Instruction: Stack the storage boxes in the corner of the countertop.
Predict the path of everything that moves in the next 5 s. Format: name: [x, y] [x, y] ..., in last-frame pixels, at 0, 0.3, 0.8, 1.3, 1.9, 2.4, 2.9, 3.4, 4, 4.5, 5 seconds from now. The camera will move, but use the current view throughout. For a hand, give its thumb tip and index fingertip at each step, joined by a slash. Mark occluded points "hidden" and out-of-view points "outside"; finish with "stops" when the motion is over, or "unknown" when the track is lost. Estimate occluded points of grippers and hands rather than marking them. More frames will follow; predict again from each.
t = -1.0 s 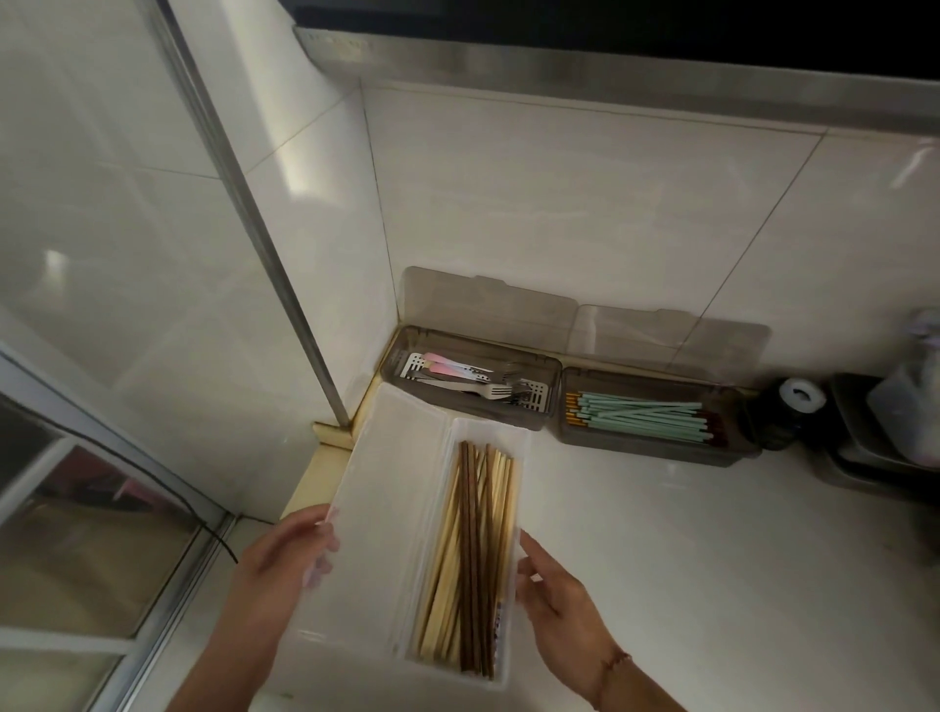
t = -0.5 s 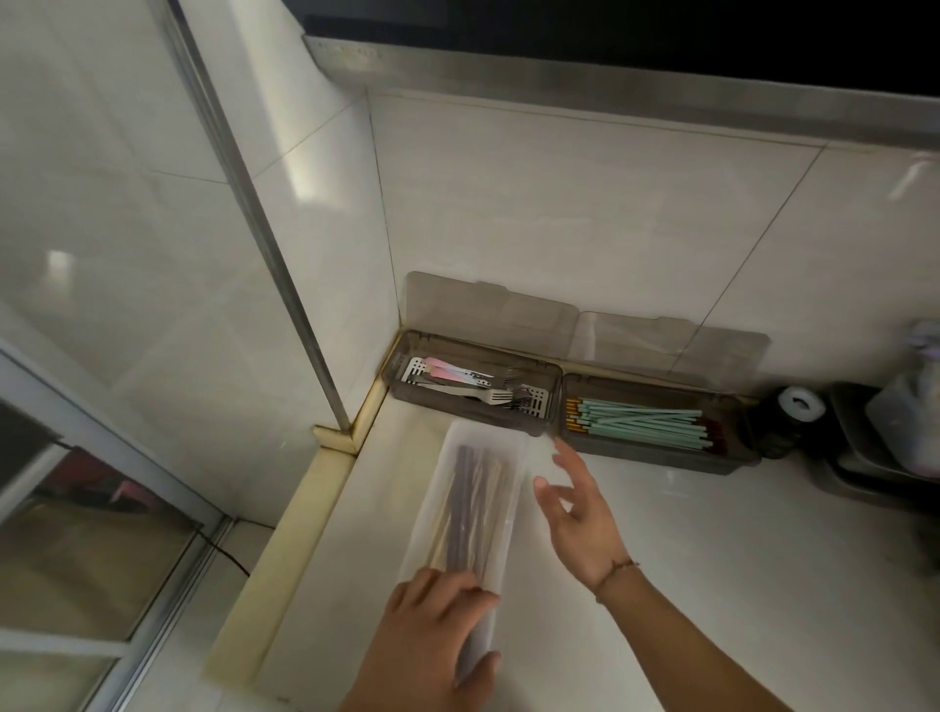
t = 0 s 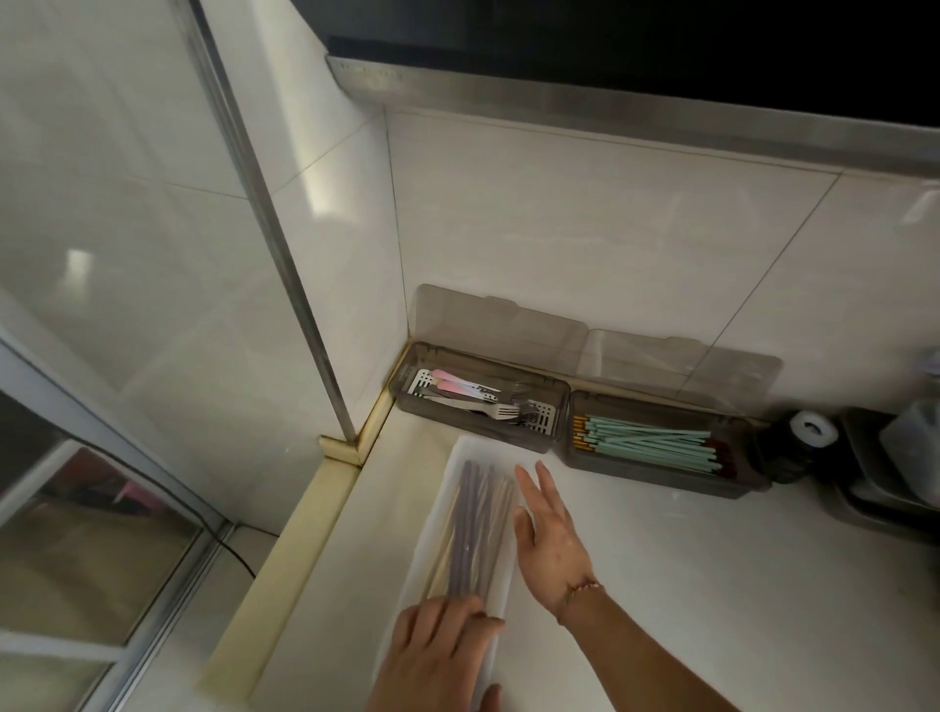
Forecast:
clear plastic box of wooden chopsticks: [463, 558] [410, 518] [392, 509] [389, 518] [389, 518] [389, 518] [389, 518] [389, 518] [389, 518] [389, 518] [407, 503]
gray box of green chopsticks: [658, 445] [658, 445] [664, 455] [706, 594] [707, 600] [685, 581] stops
gray box of forks: [479, 396] [479, 396] [479, 396] [479, 396] [479, 396] [479, 396] [484, 396] [599, 440] [629, 443] [666, 459] [689, 469]
left hand: [510, 699]/[504, 643] [376, 649]/[409, 585] [387, 591]/[384, 559] [612, 521]/[586, 479] [592, 571]/[606, 565] [563, 577]/[553, 526] [518, 570]/[509, 511] [560, 501]/[554, 458] [529, 388]/[517, 385] [592, 449]/[600, 438] [437, 503]/[412, 465]
right hand: [516, 504]/[515, 463] [528, 534]/[531, 480] [685, 499]/[674, 484] [732, 643]/[715, 640] [824, 604]/[814, 587] [659, 468]/[676, 434] [569, 366]/[564, 364] [707, 424]/[695, 416] [741, 506]/[723, 491] [749, 505]/[755, 482] [587, 480]/[590, 440]

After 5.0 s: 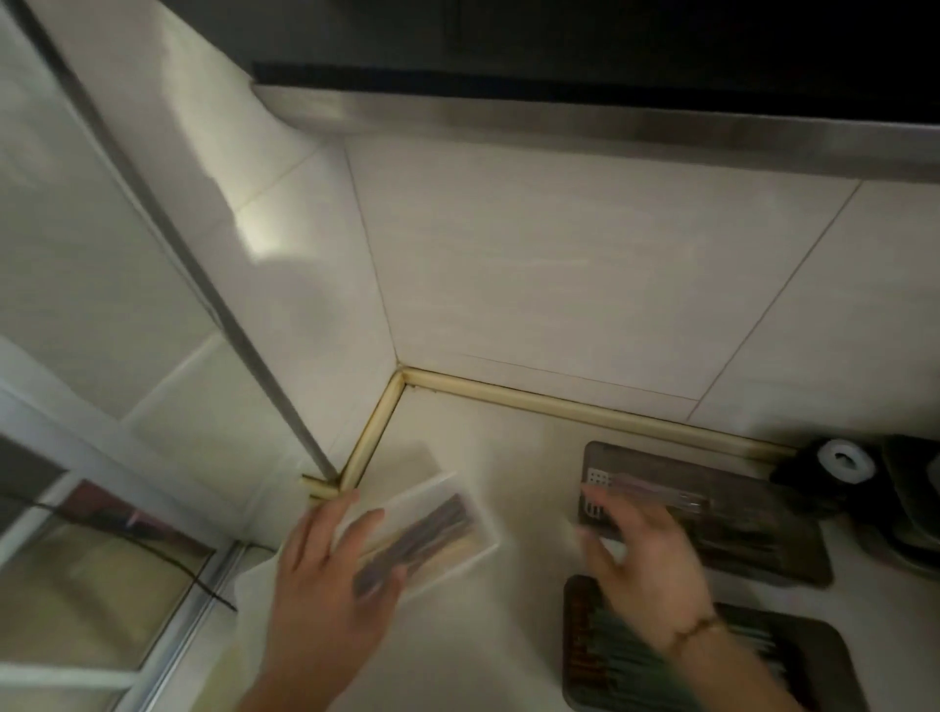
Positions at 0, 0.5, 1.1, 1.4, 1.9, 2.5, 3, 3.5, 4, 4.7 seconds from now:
clear plastic box of wooden chopsticks: [374, 565] [400, 544] [453, 394] [449, 396] [467, 419] stops
gray box of green chopsticks: [705, 658] [705, 658] [705, 658] [705, 658] [690, 663] [600, 509] [465, 375] stops
gray box of forks: [705, 517] [705, 517] [705, 517] [705, 517] [705, 517] [705, 517] [705, 517] [705, 517] [706, 528] [505, 323]
left hand: [405, 569]/[381, 520] [354, 606]/[348, 576] [417, 452]/[415, 389] [433, 460]/[419, 401] [570, 676]/[556, 653] [464, 513]/[460, 482] [379, 376]/[374, 356] [467, 458]/[440, 429] [595, 530]/[606, 521] [381, 323]/[398, 320]
right hand: [576, 535]/[581, 487] [488, 582]/[484, 557] [511, 434]/[510, 401] [514, 451]/[529, 399] outside/[846, 682] [712, 617]/[729, 556] [550, 424]/[549, 402] [700, 508]/[728, 471] [795, 611]/[822, 563] [593, 397]/[619, 341]

